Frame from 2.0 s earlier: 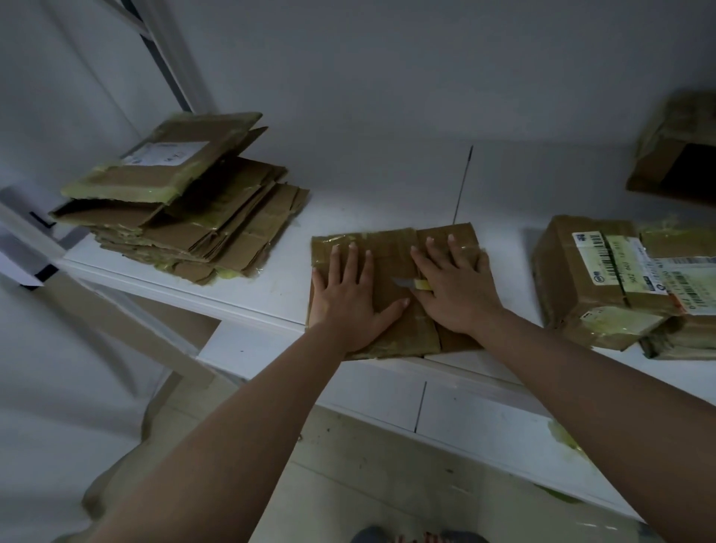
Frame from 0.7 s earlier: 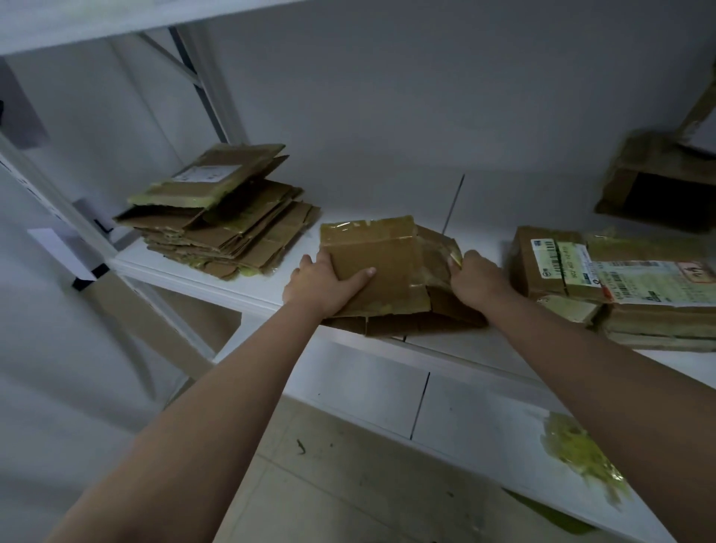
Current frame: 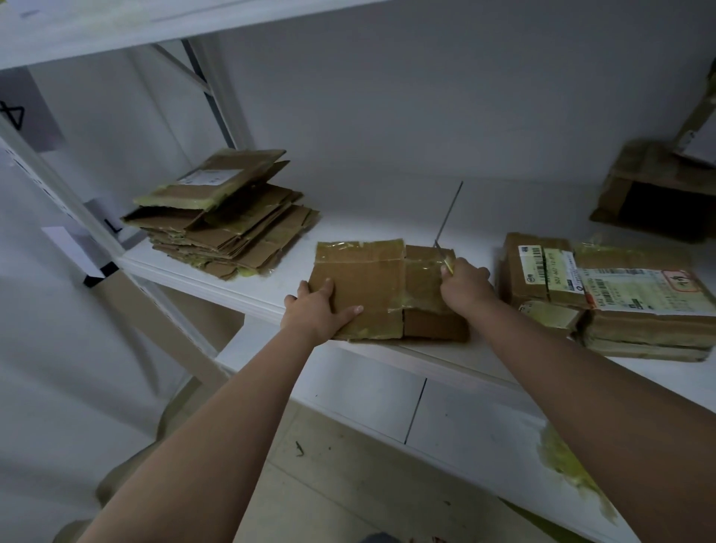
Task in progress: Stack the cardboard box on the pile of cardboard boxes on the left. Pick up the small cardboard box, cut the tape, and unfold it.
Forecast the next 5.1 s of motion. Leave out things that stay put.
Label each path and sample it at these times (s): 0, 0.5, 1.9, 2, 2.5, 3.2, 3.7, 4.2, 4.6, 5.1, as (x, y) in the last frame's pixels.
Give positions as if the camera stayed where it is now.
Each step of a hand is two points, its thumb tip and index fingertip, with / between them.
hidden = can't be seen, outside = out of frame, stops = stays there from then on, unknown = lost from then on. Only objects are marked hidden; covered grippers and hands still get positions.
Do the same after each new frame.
flattened brown cardboard box: (386, 291) (389, 288) (179, 150) (186, 169) (205, 191) (222, 218) (223, 223) (214, 202) (201, 174) (176, 172)
yellow utility knife: (446, 263) (428, 280) (233, 146) (232, 162) (250, 180) (236, 213) (241, 216) (259, 189) (313, 206) (373, 207)
left hand: (361, 306)/(331, 282) (363, 306)/(336, 260) (146, 153)/(136, 131) (152, 169)/(146, 151) (177, 190)/(173, 180) (207, 207)/(209, 191) (209, 210)/(207, 193) (203, 197)/(201, 179) (201, 162)/(205, 137) (240, 156)/(245, 146)
right hand: (444, 266)/(450, 270) (438, 287)/(427, 259) (220, 144)/(233, 130) (219, 158)/(232, 147) (236, 175)/(263, 179) (228, 212)/(231, 194) (236, 215)/(233, 195) (257, 192)/(249, 176) (313, 211)/(304, 197) (376, 210)/(368, 195)

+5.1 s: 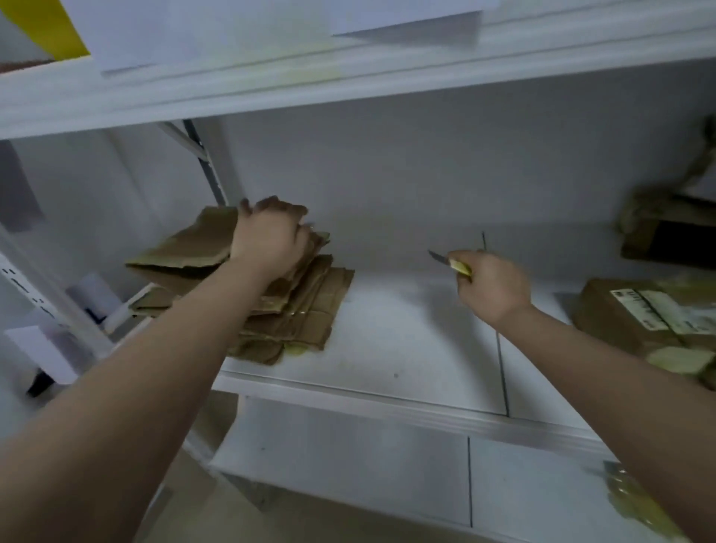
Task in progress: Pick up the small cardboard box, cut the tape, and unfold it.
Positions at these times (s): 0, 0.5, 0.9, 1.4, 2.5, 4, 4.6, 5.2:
flattened brown cardboard box: (229, 246) (257, 248) stops
yellow utility knife: (456, 265) (675, 275) outside (657, 308) (592, 308) (508, 322) (495, 327) (508, 373)
small cardboard box with white label: (638, 325) (638, 325) (643, 325) (562, 331) (496, 337) (465, 330) stops
left hand: (304, 223)/(301, 212) (617, 293)/(591, 260) (715, 319)/(628, 287) (554, 307)/(544, 305) (464, 345)/(503, 329) (470, 322)/(461, 294) (468, 317)/(457, 298) (477, 315)/(459, 296)
right hand: (463, 269)/(446, 254) (689, 287)/(661, 261) outside/(715, 315) (657, 308)/(645, 303) (588, 307)/(569, 316) (513, 328)/(509, 340) (503, 335)/(489, 339) (516, 383)/(504, 391)

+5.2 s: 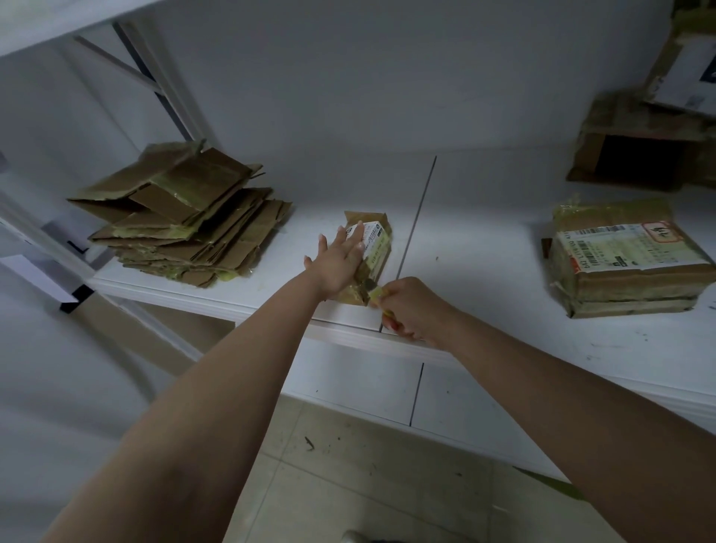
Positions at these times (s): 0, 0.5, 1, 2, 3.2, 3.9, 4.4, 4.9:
yellow utility knife: (375, 294) (379, 292) (373, 293) (416, 257) (431, 253) (416, 232) (401, 238) (456, 243)
small cardboard box with white label: (365, 255) (364, 254) (362, 256) (352, 253) (356, 256) (356, 262) (363, 258) (390, 262)
left hand: (363, 242)/(360, 225) (362, 243)/(358, 228) (360, 243)/(358, 229) (339, 263)/(357, 230) (336, 271)/(348, 225) (333, 238)/(340, 230) (338, 273)/(334, 225) (334, 286)/(358, 259)
right hand: (379, 303)/(370, 310) (380, 296)/(383, 287) (377, 302)/(379, 292) (423, 260)/(425, 255) (432, 258)/(436, 257) (376, 257)/(412, 235) (382, 262)/(402, 244) (439, 252)/(448, 245)

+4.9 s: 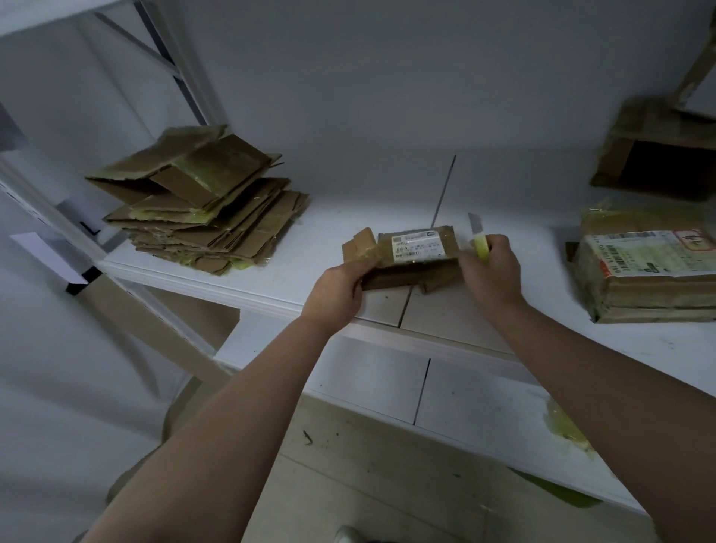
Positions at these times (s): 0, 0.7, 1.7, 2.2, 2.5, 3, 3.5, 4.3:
yellow utility knife: (480, 242) (469, 237) (453, 287) (455, 282) (490, 258) (445, 250) (289, 145) (212, 206)
small cardboard box with white label: (412, 257) (428, 282) (438, 293) (435, 293) (443, 288) (408, 271) (251, 149) (203, 208)
left hand: (353, 279)/(379, 253) (409, 253)/(405, 224) (442, 286)/(436, 249) (447, 288)/(429, 241) (415, 266)/(373, 234) (379, 285)/(353, 245) (202, 167)/(177, 130) (170, 198)/(171, 182)
right hand: (463, 250)/(471, 243) (472, 242)/(464, 235) (449, 288)/(448, 245) (446, 281)/(448, 247) (485, 259)/(494, 244) (447, 259)/(448, 234) (283, 153)/(283, 121) (210, 210)/(207, 188)

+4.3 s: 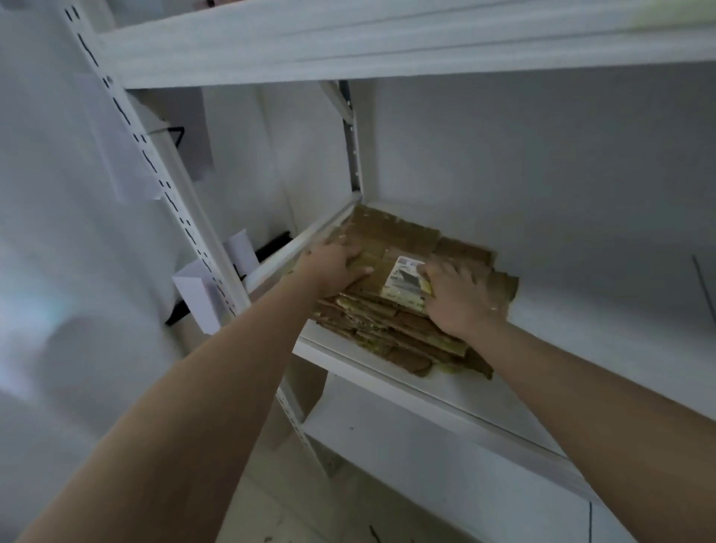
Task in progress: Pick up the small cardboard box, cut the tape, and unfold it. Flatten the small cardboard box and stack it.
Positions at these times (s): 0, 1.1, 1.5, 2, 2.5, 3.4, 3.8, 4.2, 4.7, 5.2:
yellow utility knife: (424, 284) (444, 269) (494, 264) outside outside outside outside outside outside outside
small cardboard box with white label: (394, 278) (400, 265) (407, 237) (403, 230) stops
cardboard box with red-marked label: outside outside outside outside outside outside (704, 397) (709, 400) (700, 403) (713, 403)
left hand: (372, 265)/(363, 242) (390, 269)/(359, 245) (398, 224)/(386, 207) (608, 302)/(596, 279) outside outside outside outside outside outside
right hand: (425, 290)/(417, 259) (433, 268)/(427, 235) (496, 267)/(490, 237) outside outside outside outside outside outside outside

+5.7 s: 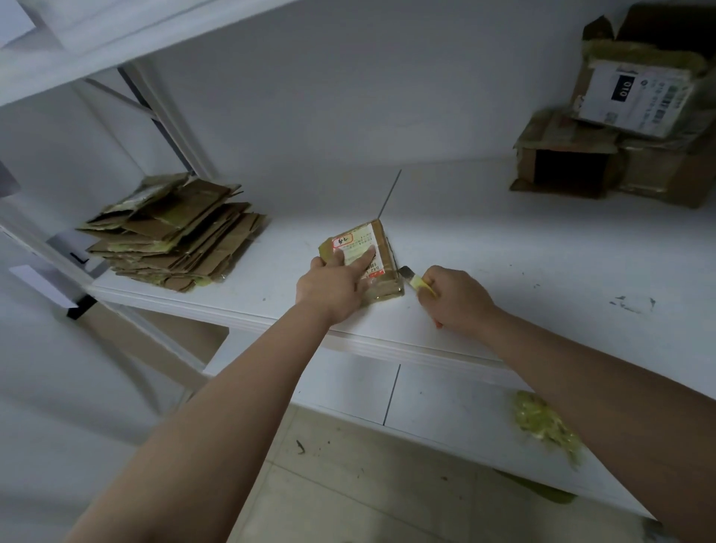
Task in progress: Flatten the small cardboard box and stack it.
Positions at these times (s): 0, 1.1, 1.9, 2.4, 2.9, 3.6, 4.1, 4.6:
yellow utility knife: (420, 283) (412, 283) (413, 282) (418, 283) (432, 279) (413, 277) (423, 277) (429, 272)
left hand: (368, 274)/(370, 245) (365, 262)/(374, 238) (362, 263)/(374, 238) (367, 264)/(373, 238) (358, 269)/(366, 252) (346, 276)/(363, 242) (350, 282)/(355, 251) (348, 248)/(350, 232)
right hand: (422, 288)/(428, 296) (426, 291)/(415, 272) (425, 291)/(420, 276) (429, 291)/(428, 281) (434, 281)/(442, 279) (417, 281)/(419, 272) (426, 279)/(433, 279) (431, 276)/(440, 281)

